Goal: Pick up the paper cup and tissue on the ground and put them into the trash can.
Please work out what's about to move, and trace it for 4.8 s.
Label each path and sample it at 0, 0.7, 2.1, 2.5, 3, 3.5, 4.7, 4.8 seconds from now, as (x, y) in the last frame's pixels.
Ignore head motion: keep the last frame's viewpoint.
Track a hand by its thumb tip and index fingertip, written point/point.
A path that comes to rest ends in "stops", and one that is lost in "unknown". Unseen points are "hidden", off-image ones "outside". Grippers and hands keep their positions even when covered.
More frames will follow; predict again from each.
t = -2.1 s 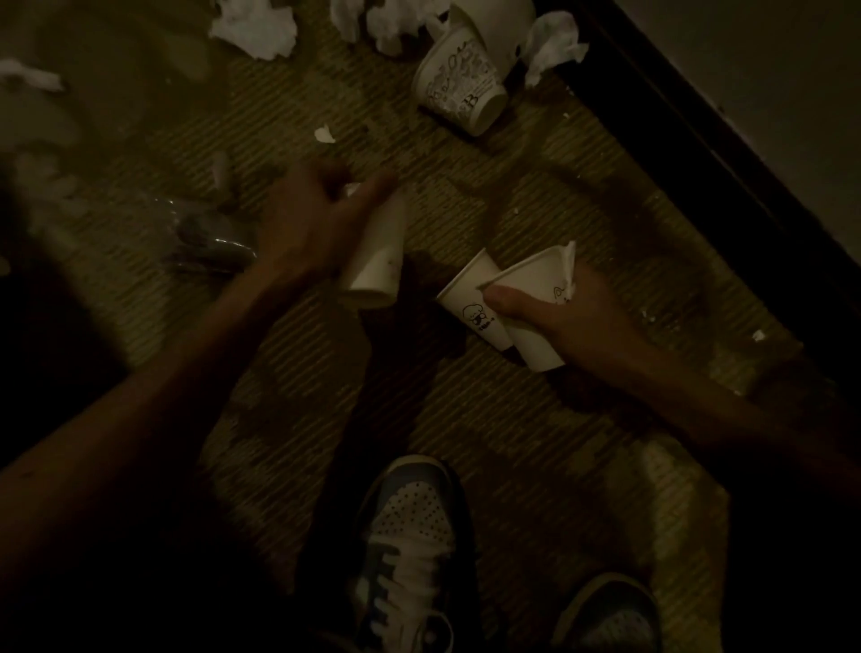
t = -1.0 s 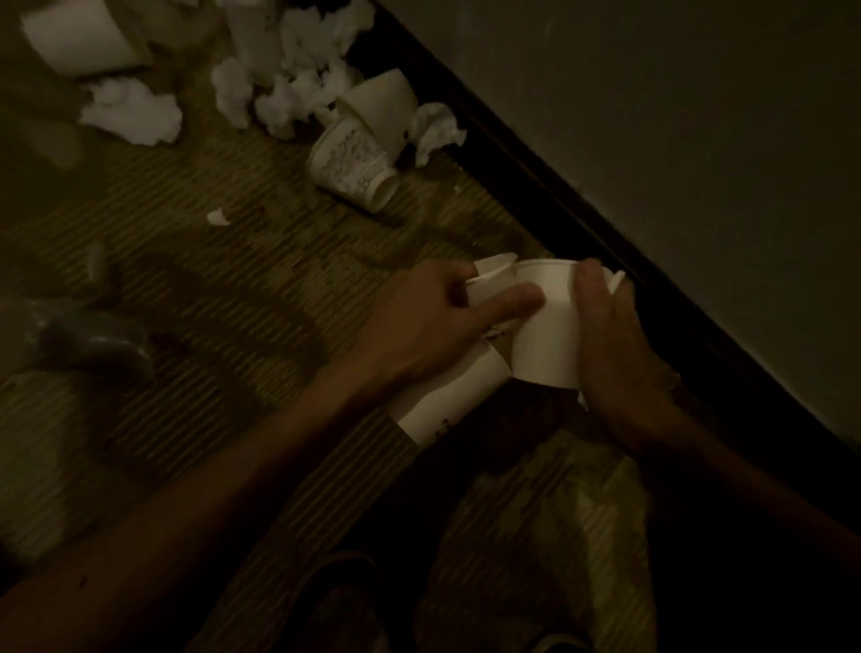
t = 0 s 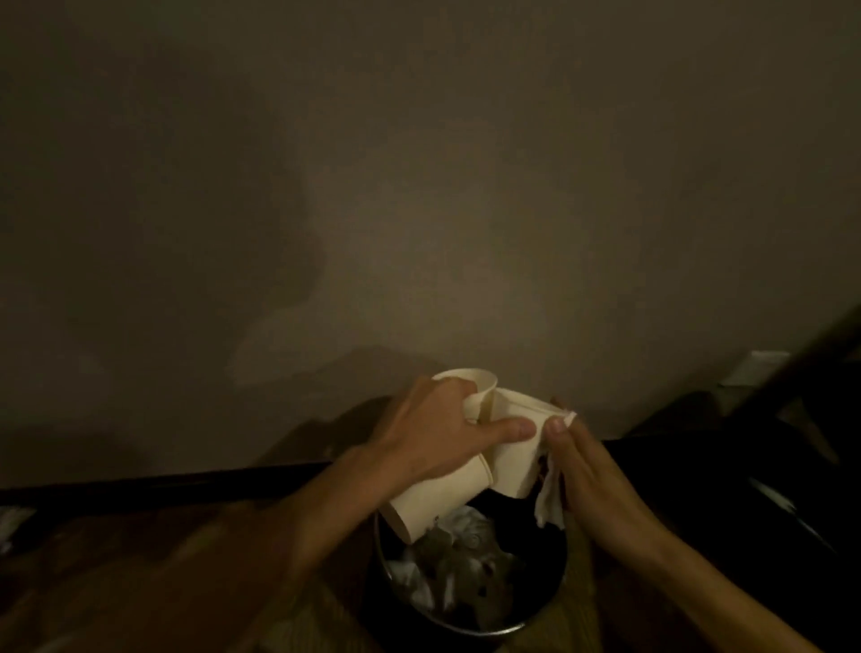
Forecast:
white paper cup with small lettering: (437, 498) (450, 574) hidden hidden hidden hidden hidden hidden
white paper cup with black logo: (470, 390) (442, 476) hidden hidden hidden hidden hidden hidden
plain white paper cup: (521, 442) (486, 509) hidden hidden hidden hidden hidden hidden
left hand: (528, 424)/(479, 415) (470, 534)/(455, 489) outside outside outside outside outside outside
right hand: (547, 408)/(514, 398) (503, 544)/(505, 518) outside outside outside outside outside outside

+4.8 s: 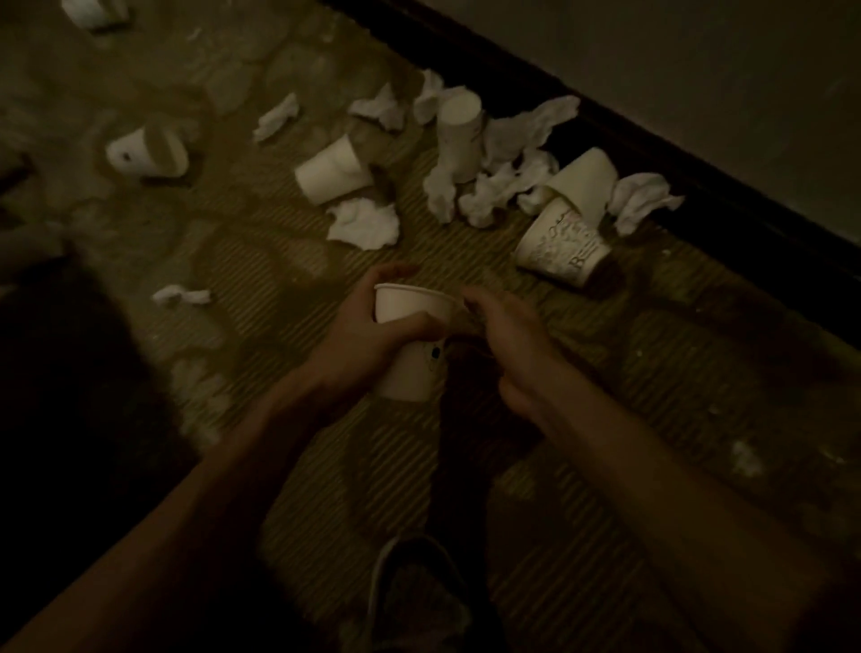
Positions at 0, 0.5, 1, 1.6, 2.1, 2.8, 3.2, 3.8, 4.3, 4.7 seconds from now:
clear plastic wrapper: (464, 323) (596, 259) (624, 266) outside hidden hidden hidden hidden hidden hidden
paper cup with cartoon animal: (413, 342) (510, 259) (512, 279) outside hidden hidden hidden hidden hidden hidden
paper cup with dense doodle pattern: (562, 244) (562, 244) (570, 273) outside hidden hidden hidden hidden hidden hidden
left hand: (441, 323)/(417, 266) (532, 250)/(519, 211) (530, 266)/(546, 251) outside unknown
right hand: (454, 288)/(446, 299) (595, 231)/(612, 224) (604, 249)/(622, 242) outside unknown

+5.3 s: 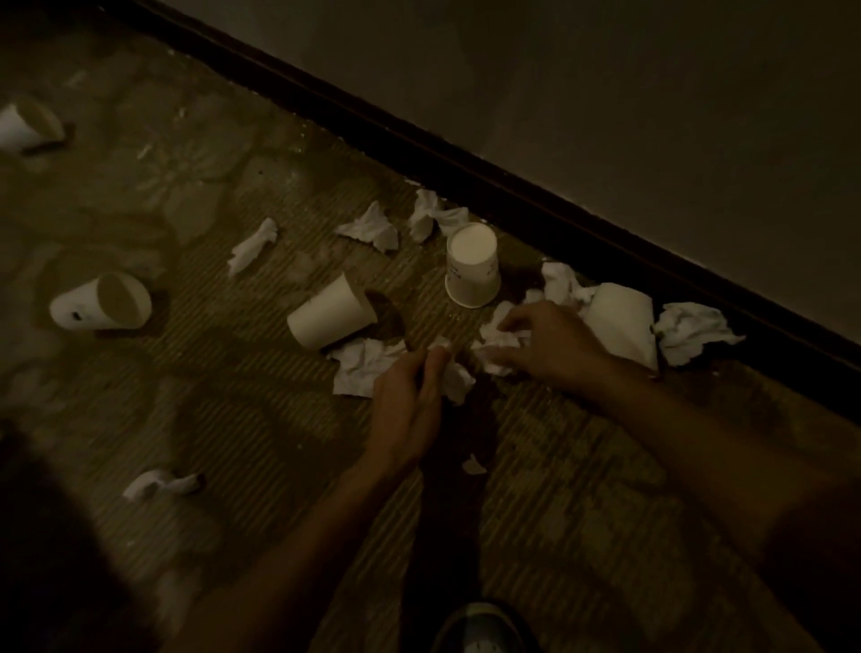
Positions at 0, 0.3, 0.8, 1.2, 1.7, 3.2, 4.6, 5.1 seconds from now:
crumpled white tissue wad: (451, 372) (458, 380) (509, 400) (494, 398) (498, 363) (538, 397) (308, 406) (285, 373)
crumpled white tissue: (500, 339) (478, 358) hidden hidden hidden hidden hidden hidden
long crumpled white tissue: (561, 285) (561, 285) (561, 285) (552, 302) (514, 353) hidden hidden hidden
crumpled white tissue: (694, 330) (694, 330) (694, 330) (694, 330) (694, 330) (573, 404) hidden hidden
flat wrinkled white tissue: (363, 366) (363, 366) (363, 366) (363, 366) (363, 366) (363, 366) (328, 387) hidden
left hand: (440, 342)/(458, 360) (442, 338)/(460, 341) (482, 342)/(508, 379) (455, 332)/(493, 373) (459, 332)/(474, 323) (522, 352)/(548, 358) (306, 373)/(326, 386) (274, 356)/(290, 360)
right hand: (479, 351)/(492, 335) (454, 378)/(476, 347) (533, 317)/(525, 321) (527, 328)/(540, 310) (524, 279)/(501, 303) (571, 380)/(553, 364) (318, 364)/(290, 389) (350, 314)/(372, 269)

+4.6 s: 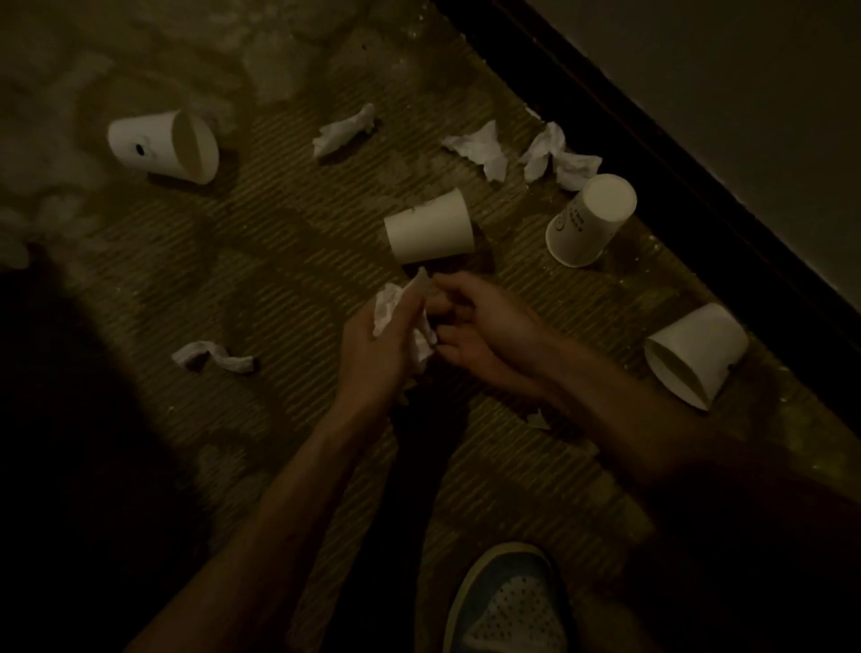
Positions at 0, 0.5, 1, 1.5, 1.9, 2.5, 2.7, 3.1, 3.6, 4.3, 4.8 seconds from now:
crumpled white tissue wad: (404, 320) (377, 280) (441, 279) outside hidden hidden hidden outside outside hidden hidden
white paper cup with black print: (430, 229) (430, 229) (509, 283) outside hidden hidden hidden hidden hidden hidden hidden
squashed paper cup with cartoon animal: (697, 354) (697, 354) (697, 354) (697, 354) (697, 354) (697, 354) (697, 354) (697, 354) (697, 354) (697, 354) (665, 341)
left hand: (414, 285)/(429, 305) (374, 258)/(390, 268) (446, 259)/(452, 251) unknown
right hand: (429, 280)/(404, 297) (463, 237)/(493, 196) (524, 254)/(530, 282) outside unknown

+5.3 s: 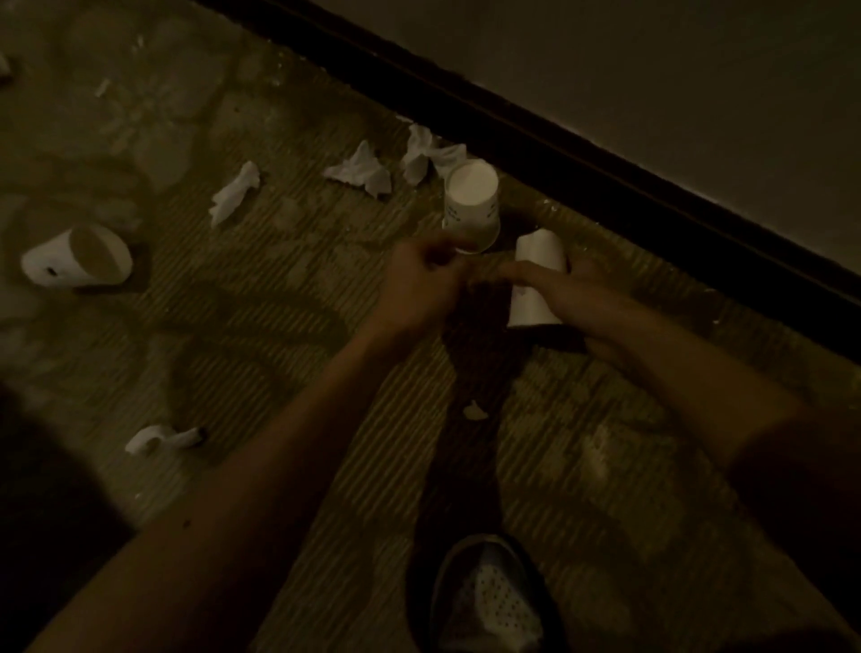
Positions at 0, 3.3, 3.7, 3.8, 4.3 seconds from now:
squashed paper cup with cartoon animal: (538, 279) hidden hidden hidden (424, 222)
paper cup with lettering and logo: (471, 205) hidden hidden hidden (372, 260)
narrow rolled white tissue: (234, 193) (234, 193) (270, 202) (279, 205) (321, 217)
left hand: (472, 258)/(485, 244) (363, 141)/(358, 153) unknown

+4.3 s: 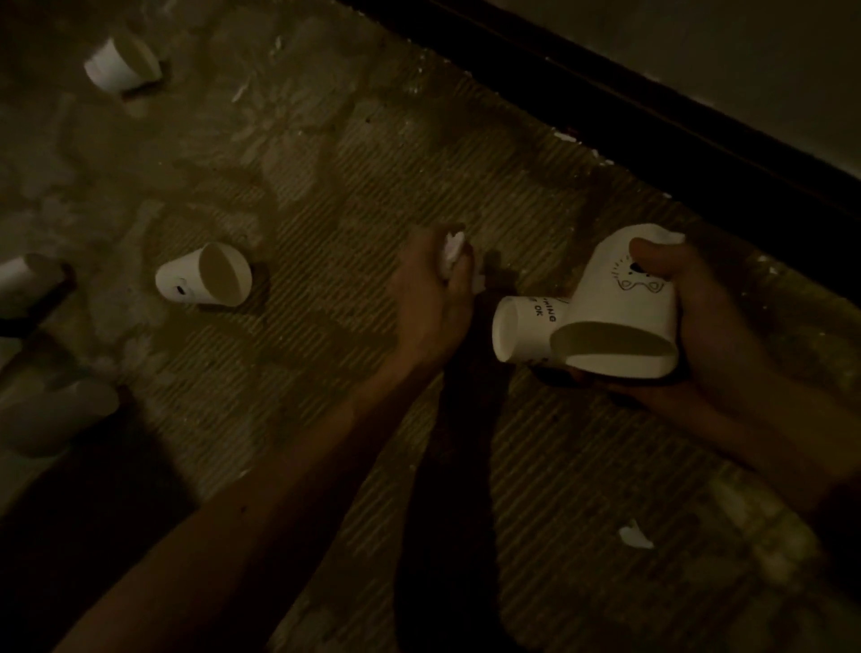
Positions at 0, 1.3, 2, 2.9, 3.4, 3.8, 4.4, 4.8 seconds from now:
small twisted white tissue: hidden hidden hidden hidden hidden (321, 461) (238, 250) hidden

